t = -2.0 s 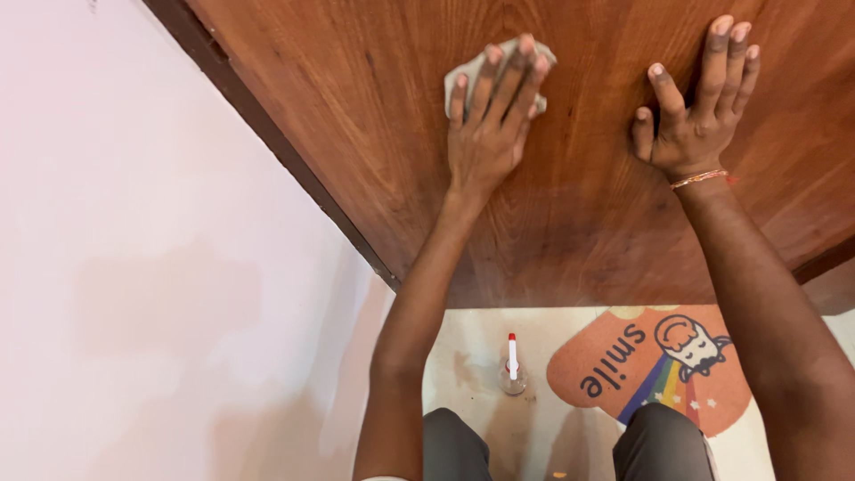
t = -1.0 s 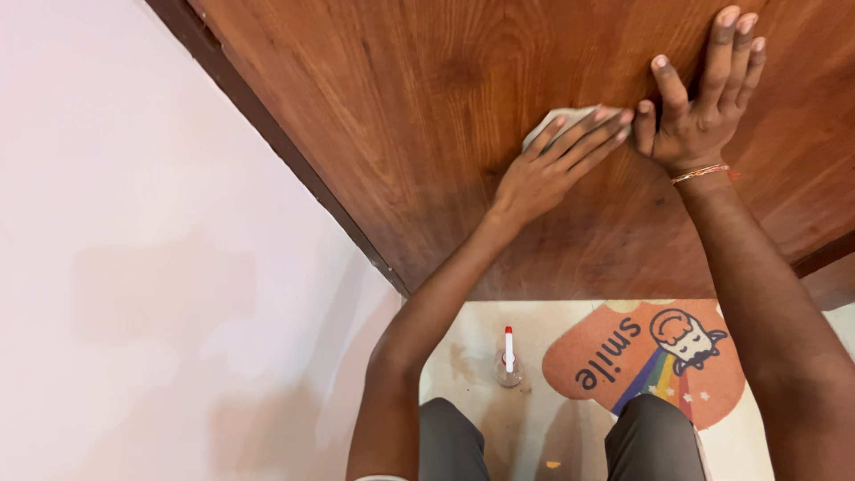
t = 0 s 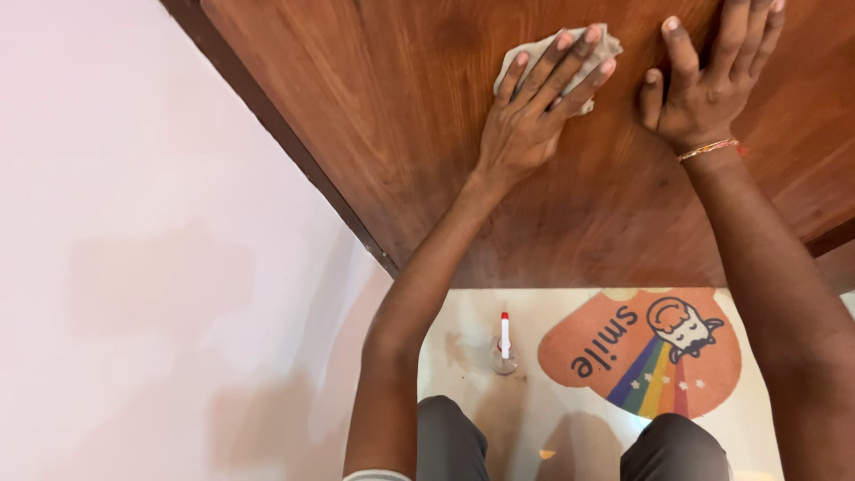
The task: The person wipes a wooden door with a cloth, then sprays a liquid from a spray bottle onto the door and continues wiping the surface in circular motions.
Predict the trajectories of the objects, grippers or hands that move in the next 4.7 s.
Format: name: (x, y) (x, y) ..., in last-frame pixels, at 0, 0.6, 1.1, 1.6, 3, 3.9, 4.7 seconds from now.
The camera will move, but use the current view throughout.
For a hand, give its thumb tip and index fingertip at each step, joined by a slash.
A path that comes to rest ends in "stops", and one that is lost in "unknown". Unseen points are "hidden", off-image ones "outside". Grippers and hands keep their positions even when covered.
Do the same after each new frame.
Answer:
light grey cloth: (558, 69) (585, 65) (731, 69) (666, 47) (631, 94) (580, 98) (682, 40)
left hand: (559, 95)/(604, 61) (539, 82)/(563, 56) (518, 91)/(531, 42) (514, 94)/(529, 47) (508, 128)/(509, 90) stops
right hand: (662, 73)/(675, 22) (563, 107)/(556, 72) (670, 105)/(710, 47) (603, 103)/(622, 49) (595, 133)/(592, 97) (559, 124)/(553, 93) (622, 94)/(638, 50)

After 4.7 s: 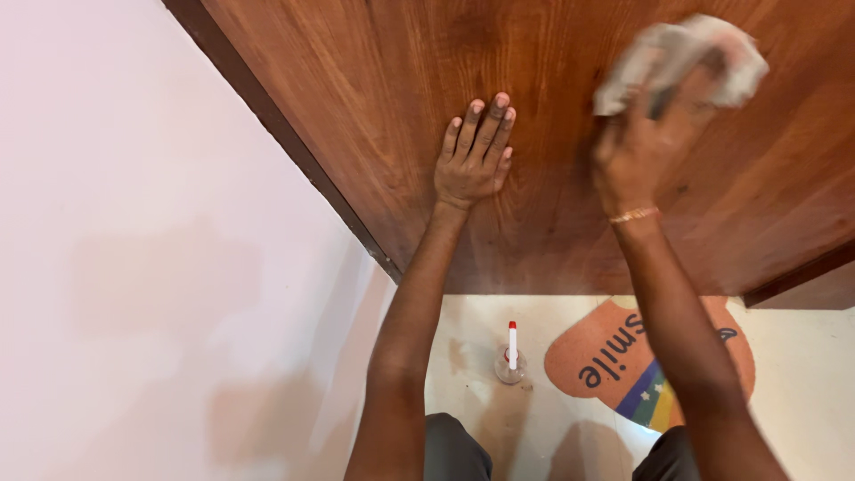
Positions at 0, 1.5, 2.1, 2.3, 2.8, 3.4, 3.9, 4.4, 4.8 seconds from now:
light grey cloth: (684, 64) (646, 194) (550, 243) (499, 239) (498, 234) (523, 223) (601, 234) (675, 263) (781, 285)
clear spray bottle with white and red trigger: (510, 359) (510, 359) (510, 359) (510, 359) (495, 367) (583, 328) (712, 291) (841, 289) outside
left hand: (507, 148)/(508, 110) (542, 186)/(538, 149) (538, 228)/(526, 205) (490, 228)/(477, 212) (486, 223)/(474, 207) (505, 213)/(489, 190) (583, 219)/(565, 190) (665, 242)/(647, 206) (775, 264)/(764, 224)
right hand: (624, 115)/(642, 73) (643, 201)/(683, 162) (574, 280)/(580, 250) (554, 321)/(553, 282) (483, 362)/(488, 323) (592, 284)/(595, 261) (769, 196)/(776, 189) outside outside

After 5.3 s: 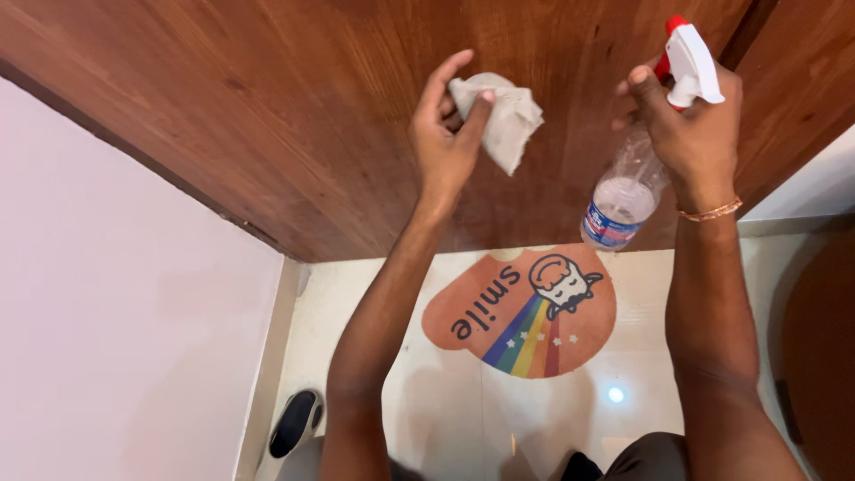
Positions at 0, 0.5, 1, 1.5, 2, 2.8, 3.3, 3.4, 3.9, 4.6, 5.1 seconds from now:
light grey cloth: (500, 118) (555, 78) (539, 61) (528, 58) (536, 41) (527, 59) (520, 57) (516, 62) (505, 67) (524, 68) (537, 63)
clear spray bottle with white and red trigger: (636, 174) (680, 159) (677, 148) (578, 107) (586, 104) (663, 147) (618, 155) (607, 152) (578, 143) (605, 137) (616, 145)
left hand: (489, 96)/(467, 53) (541, 56)/(519, 7) (528, 35)/outside (521, 31)/outside (526, 19)/outside (517, 29)/outside (513, 33)/outside (509, 37)/outside (500, 44)/(497, 8) (519, 43)/outside (533, 41)/outside
right hand: (638, 72)/(645, 79) (671, 70)/(681, 85) (671, 70)/(678, 83) (602, 45)/(611, 56) (612, 23)/(617, 35) (641, 72)/(648, 77) (601, 86)/(611, 96) (596, 86)/(603, 89) (573, 78)/(579, 86) (618, 58)/(625, 72) (624, 73)/(625, 80)

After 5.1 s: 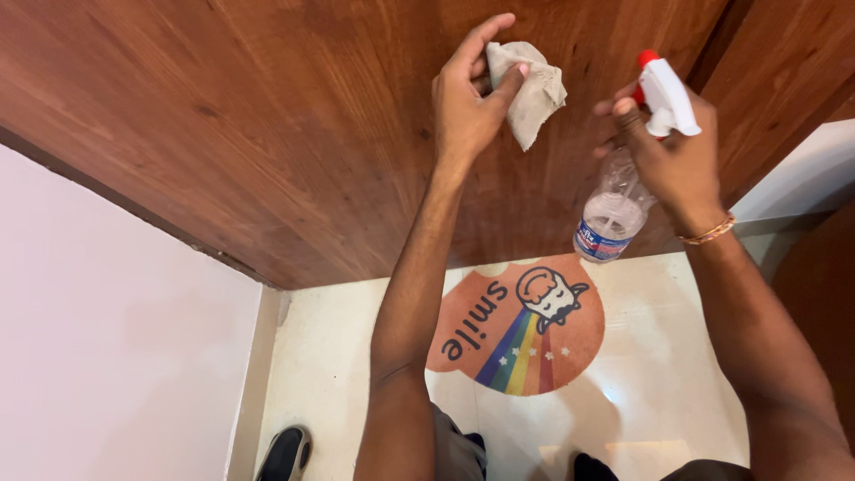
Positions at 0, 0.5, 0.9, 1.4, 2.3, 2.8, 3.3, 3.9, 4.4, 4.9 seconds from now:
light grey cloth: (529, 90) (540, 88) (533, 98) (573, 109) (581, 115) (595, 99) (603, 43) (576, 17) outside outside
clear spray bottle with white and red trigger: (621, 190) (610, 198) (603, 200) (676, 244) (683, 310) (703, 286) stops
left hand: (525, 66)/(506, 14) (534, 64)/(519, 12) (530, 75)/(520, 25) (571, 85)/(567, 38) (579, 90)/(574, 68) (585, 70)/(579, 56) (584, 52)/(574, 35) (553, 24)/(543, 9) (518, 25)/outside (502, 43)/outside
right hand: (624, 104)/(623, 109) (599, 120)/(609, 133) (595, 126)/(603, 131) (673, 203)/(687, 179) (679, 314)/(718, 264) (660, 178)/(685, 123) (627, 32)/(636, 19) (574, 97)/(566, 58) (603, 23)/outside (559, 42)/outside

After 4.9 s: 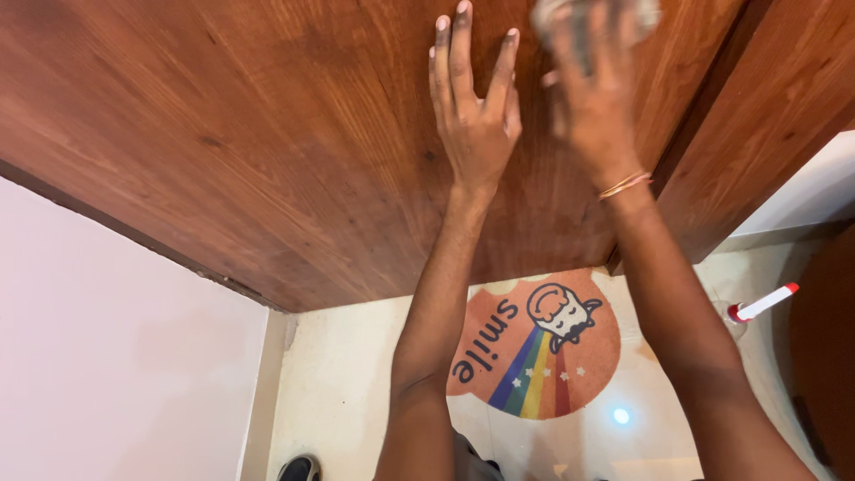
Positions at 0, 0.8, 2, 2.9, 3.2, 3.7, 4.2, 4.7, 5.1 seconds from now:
light grey cloth: (596, 21) (584, 38) (546, 97) outside outside outside outside (531, 20) (543, 12)
left hand: (501, 72)/(512, 29) (488, 81)/(503, 40) (487, 80)/(500, 43) (476, 84)/(482, 27) (488, 72)/(488, 22) (488, 60)/(487, 21) (499, 65)/(497, 27) (490, 79)/(495, 33) (487, 82)/(498, 32)
right hand: (558, 70)/(566, 8) (553, 98)/(564, 50) (522, 146)/(529, 110) (562, 13)/outside (674, 42)/outside (585, 56)/(560, 15) (686, 22)/outside (509, 88)/(504, 52) (651, 8)/outside

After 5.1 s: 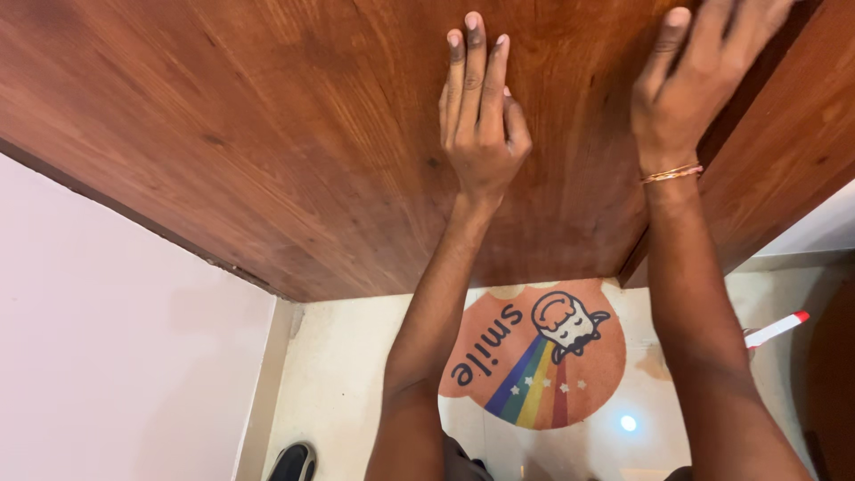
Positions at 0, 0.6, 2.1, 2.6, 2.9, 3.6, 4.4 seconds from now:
light grey cloth: (552, 20) (572, 8) (622, 38) (703, 35) (719, 44) (731, 27) (745, 8)
right hand: (670, 19)/outside (537, 80)/(538, 23) (581, 98)/(586, 76) (673, 69)/(688, 40) (690, 73)/(708, 31) (673, 54)/(700, 4) (661, 53)/outside

